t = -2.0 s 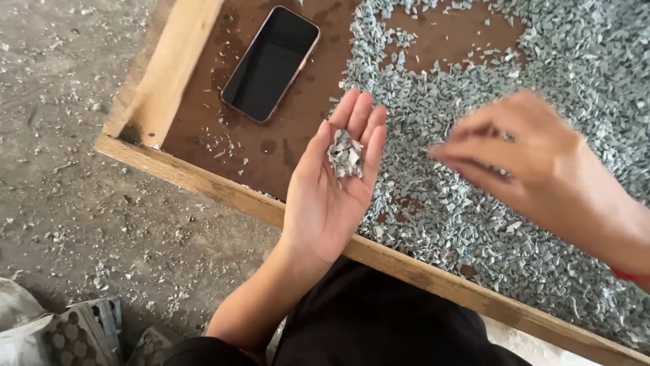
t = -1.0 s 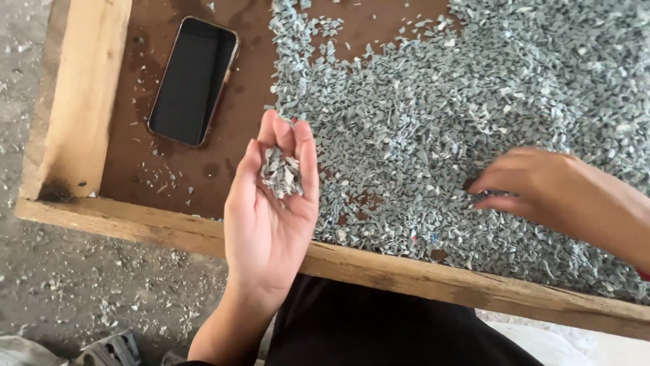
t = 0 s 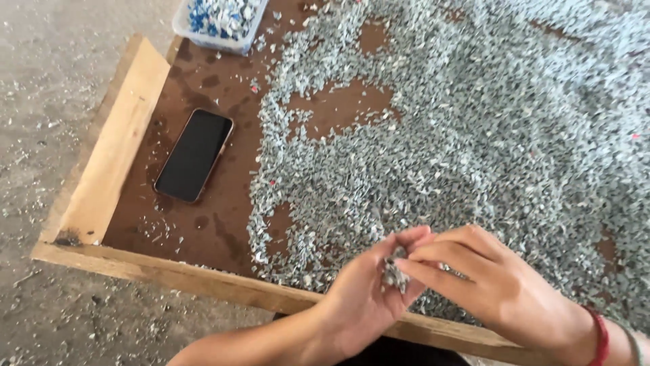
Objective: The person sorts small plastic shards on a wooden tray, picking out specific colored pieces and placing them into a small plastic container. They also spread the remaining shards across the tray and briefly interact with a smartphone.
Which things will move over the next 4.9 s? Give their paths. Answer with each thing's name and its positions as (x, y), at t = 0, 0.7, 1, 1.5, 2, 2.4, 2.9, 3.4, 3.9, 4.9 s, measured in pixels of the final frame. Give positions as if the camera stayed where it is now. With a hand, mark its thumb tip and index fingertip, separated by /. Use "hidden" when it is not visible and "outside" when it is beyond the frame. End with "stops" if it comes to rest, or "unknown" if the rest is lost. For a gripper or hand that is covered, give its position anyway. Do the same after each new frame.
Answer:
left hand: (398, 236)/(422, 233) outside outside outside (285, 70)/(296, 71) (266, 103)/(268, 100) (265, 106)/(265, 107) (258, 99)/(269, 101) (270, 117)/(268, 120) (244, 4)/(249, 12)
right hand: (423, 285)/(399, 254) (450, 222)/(428, 214) (472, 220)/(457, 208) (476, 220)/(458, 208) (454, 254)/(433, 237) (448, 262)/(426, 240) (446, 264)/(423, 242) (441, 258)/(422, 237) (443, 256)/(423, 235) (463, 247)/(422, 235)

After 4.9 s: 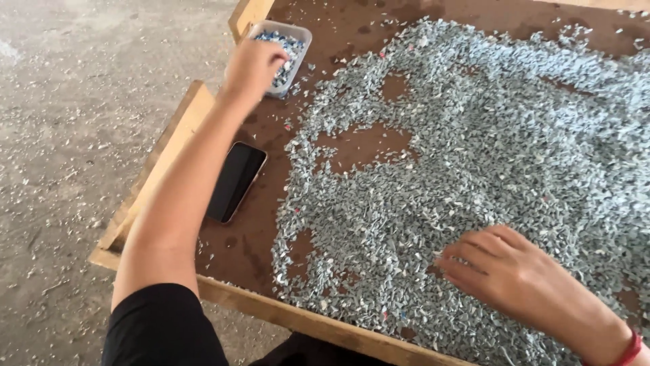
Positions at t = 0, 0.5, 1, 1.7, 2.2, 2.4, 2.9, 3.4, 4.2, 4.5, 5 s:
left hand: (284, 58)/(287, 64) (377, 51)/(384, 57) (381, 47)/(381, 47) (376, 53)/(370, 65) (349, 19)/(348, 24) (279, 17)/(276, 20) (243, 45)/(252, 50) (299, 37)/(310, 52) (345, 35)/(346, 38) (285, 15)/(286, 19) (350, 64)/(349, 64)
right hand: (474, 283)/(433, 267) (468, 273)/(445, 259) (465, 277)/(448, 261) (479, 272)/(448, 260) (481, 273)/(450, 260) (472, 278)/(448, 266) (473, 279)/(443, 265) (477, 280)/(444, 269) stops

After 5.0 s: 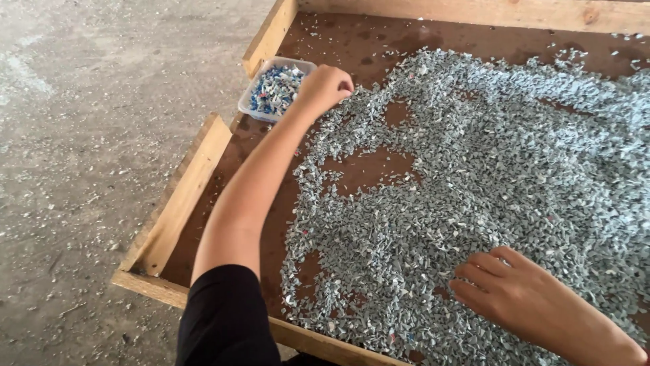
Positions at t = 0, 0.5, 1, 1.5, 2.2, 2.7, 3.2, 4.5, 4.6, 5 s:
left hand: (352, 93)/(351, 94) (375, 88)/(375, 91) (375, 92)/(375, 97) (376, 79)/(374, 87) (419, 69)/(420, 75) (396, 54)/(407, 47) (416, 82)/(419, 81) (265, 62)/(274, 65) (267, 51)/(280, 52) (412, 54)/(412, 66)
right hand: (475, 300)/(452, 292) (482, 295)/(455, 287) (491, 295)/(461, 286) (488, 299)/(465, 291) (459, 310)/(460, 288) (473, 306)/(463, 292) (481, 299)/(465, 291) (488, 308)/(459, 288) (487, 307)/(457, 288) (469, 322)/(449, 296)

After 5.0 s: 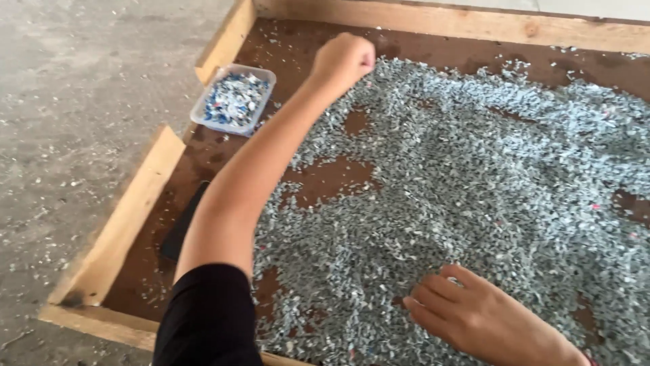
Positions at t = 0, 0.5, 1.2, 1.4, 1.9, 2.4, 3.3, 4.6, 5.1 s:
left hand: (367, 62)/(368, 74) (395, 79)/(399, 82) (386, 85)/(393, 94) (397, 125)/(396, 126) (402, 121)/(398, 124) (391, 99)/(388, 108) (379, 97)/(385, 103) (314, 254)/(326, 265) unknown
right hand: (425, 330)/(406, 306) (414, 323)/(416, 302) (437, 308)/(419, 297) (442, 302)/(419, 297) (450, 303)/(424, 297) (457, 303)/(422, 297) (450, 301)/(428, 302) (494, 194)/(483, 198) (525, 77)/(511, 67)

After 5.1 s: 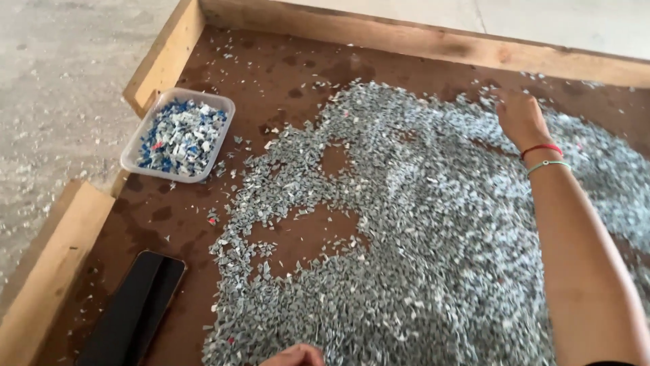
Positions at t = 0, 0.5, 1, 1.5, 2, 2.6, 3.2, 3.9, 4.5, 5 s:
small bunch of grey and white plastic shards: outside outside outside outside outside (290, 354) (293, 314) (315, 311) (319, 310) (322, 308)
right hand: (502, 104)/(488, 92) (484, 97)/(488, 90) outside outside (490, 362)/(486, 353) outside (590, 138)/(582, 136) (589, 128)/(593, 123) (570, 136)/(571, 134) (597, 133)/(599, 132)

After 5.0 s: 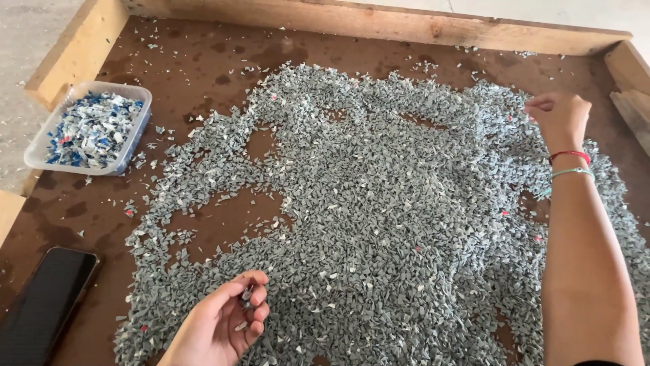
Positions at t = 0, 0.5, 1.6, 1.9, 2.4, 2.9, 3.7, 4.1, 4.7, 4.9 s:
small bunch of grey and white plastic shards: (247, 298) (246, 299) (293, 356) outside outside outside outside outside stops
left hand: (242, 278)/(264, 277) (242, 279)/(264, 278) (298, 328)/(320, 341) outside (299, 346)/(290, 362) (312, 361)/outside (303, 343)/(319, 365) (296, 335)/(313, 356) stops
right hand: (526, 107)/(527, 105) (515, 121)/(513, 121) (507, 129)/(501, 125) outside outside (374, 350)/(350, 356) (543, 239)/(545, 236) (621, 252)/(608, 252) (590, 266)/(587, 267) (595, 262)/(585, 265)

